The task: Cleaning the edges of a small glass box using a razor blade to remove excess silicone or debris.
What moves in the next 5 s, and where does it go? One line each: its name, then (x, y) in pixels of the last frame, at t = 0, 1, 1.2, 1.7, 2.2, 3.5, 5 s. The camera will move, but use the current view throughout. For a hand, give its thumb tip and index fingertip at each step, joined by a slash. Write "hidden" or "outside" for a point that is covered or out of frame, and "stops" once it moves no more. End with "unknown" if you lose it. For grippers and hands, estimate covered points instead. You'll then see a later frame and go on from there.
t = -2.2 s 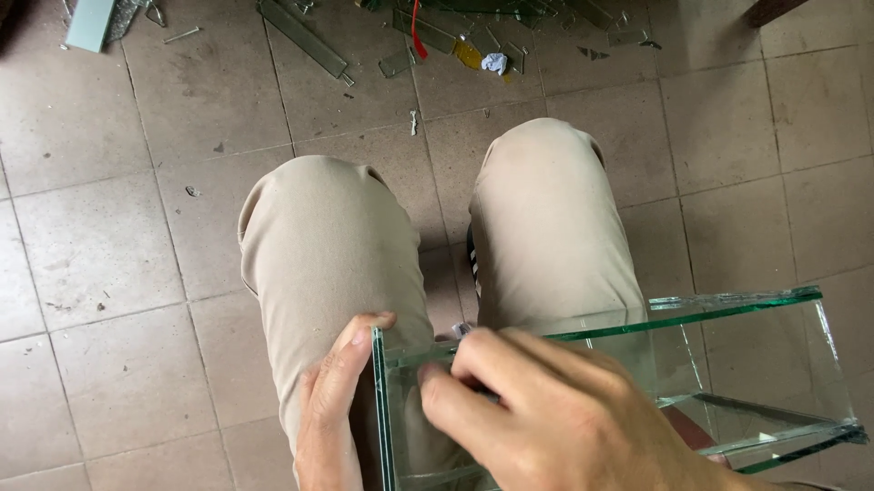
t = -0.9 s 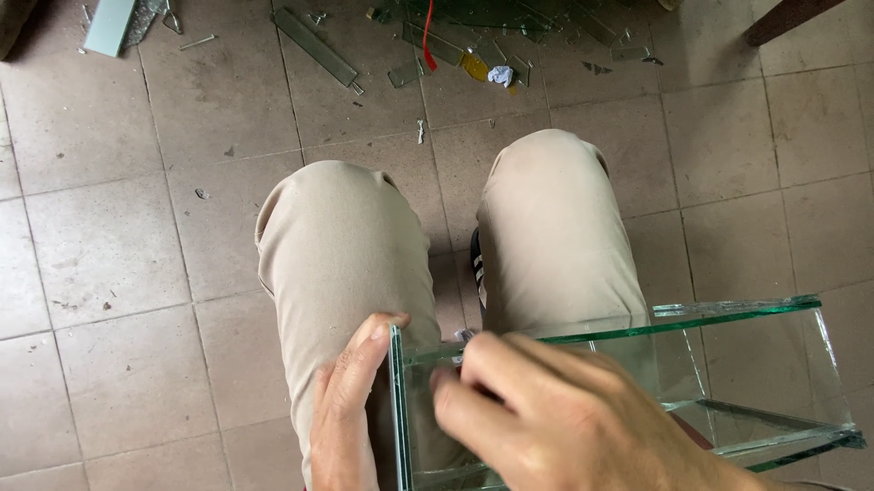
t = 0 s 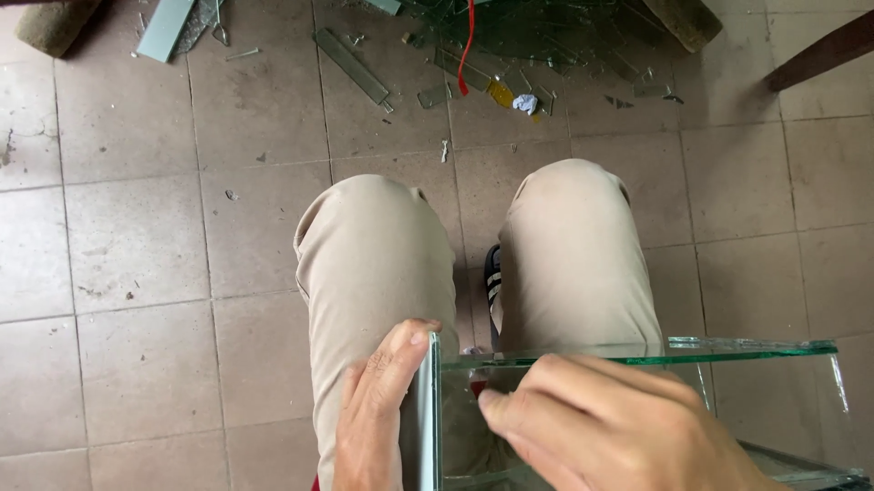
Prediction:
small clear glass box: (635, 423) (638, 422) (639, 423) (644, 424) (645, 427) (615, 431) (588, 458)
left hand: (427, 488)/(426, 339) (423, 454)/(424, 334) (421, 454)/(424, 333) (439, 452)/(428, 337) (451, 471)/(428, 337) outside/(422, 341) outside/(423, 350)
right hand: (512, 403)/(492, 419) (481, 452)/(473, 407) (472, 458)/(475, 412) (475, 473)/(479, 405) (488, 470)/(491, 432) (493, 475)/(490, 468) (506, 449)/(503, 458)

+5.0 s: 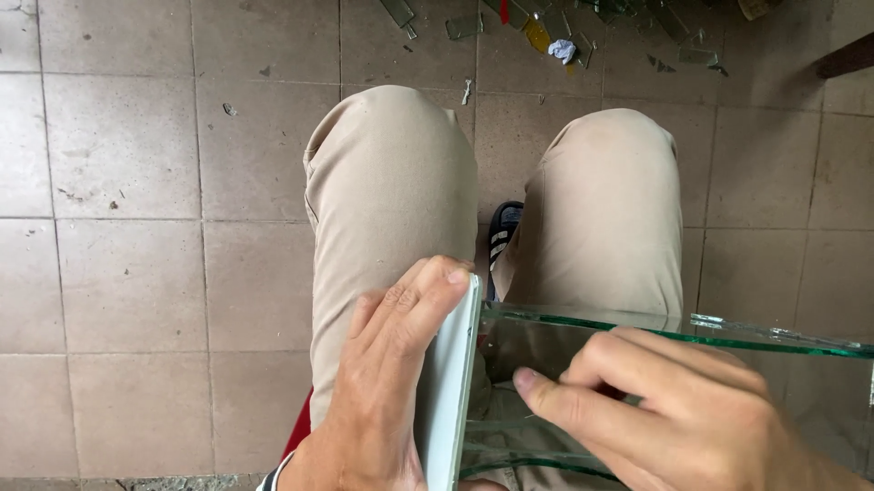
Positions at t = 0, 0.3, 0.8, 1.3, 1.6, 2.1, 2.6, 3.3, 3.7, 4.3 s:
small clear glass box: (662, 416) (670, 402) (595, 290) (666, 336) (638, 384) (619, 445) outside outside outside outside
thin razor blade: (533, 413) (537, 376) hidden hidden hidden hidden hidden outside hidden hidden
left hand: outside/(459, 280) outside/(453, 273) (454, 336)/(449, 246) (454, 399)/(452, 259) (423, 467)/(458, 299) (437, 324)/(462, 312) outside outside outside outside
right hand: (533, 398)/(529, 407) (560, 367)/(538, 343) (684, 349)/(651, 314) (558, 401)/(516, 360) (763, 413)/(771, 451) outside/(677, 490) outside outside outside outside

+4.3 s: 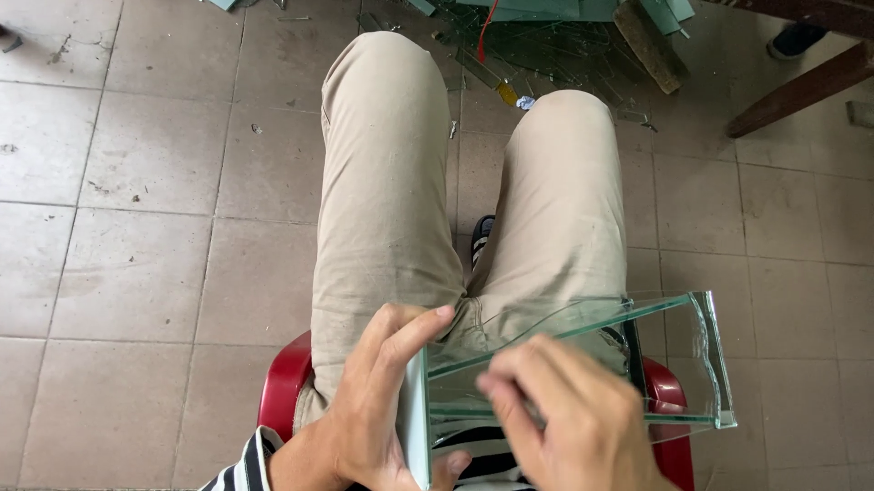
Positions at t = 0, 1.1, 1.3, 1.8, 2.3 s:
small clear glass box: (567, 382) (582, 367) (592, 361) (603, 360) (593, 361)
thin razor blade: hidden (496, 354) (511, 348) (548, 335) hidden
left hand: (469, 451)/(444, 313) (476, 444)/(445, 303) (476, 436)/(436, 295) (534, 463)/(539, 449) (473, 464)/(445, 292)
right hand: (489, 363)/(505, 380) (486, 367)/(503, 375) (523, 350)/(533, 365) (570, 324)/(572, 349) (482, 360)/(508, 364)

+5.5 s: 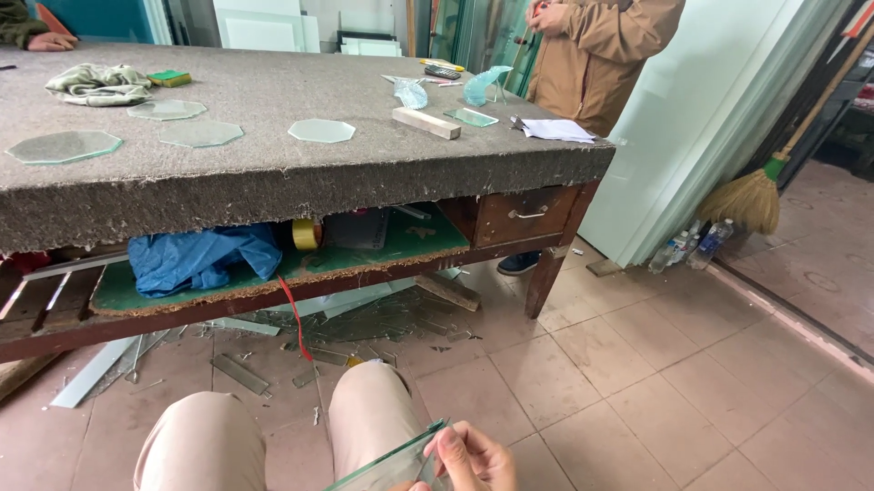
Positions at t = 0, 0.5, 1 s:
small clear glass box: (396, 466) (392, 472) (372, 478)

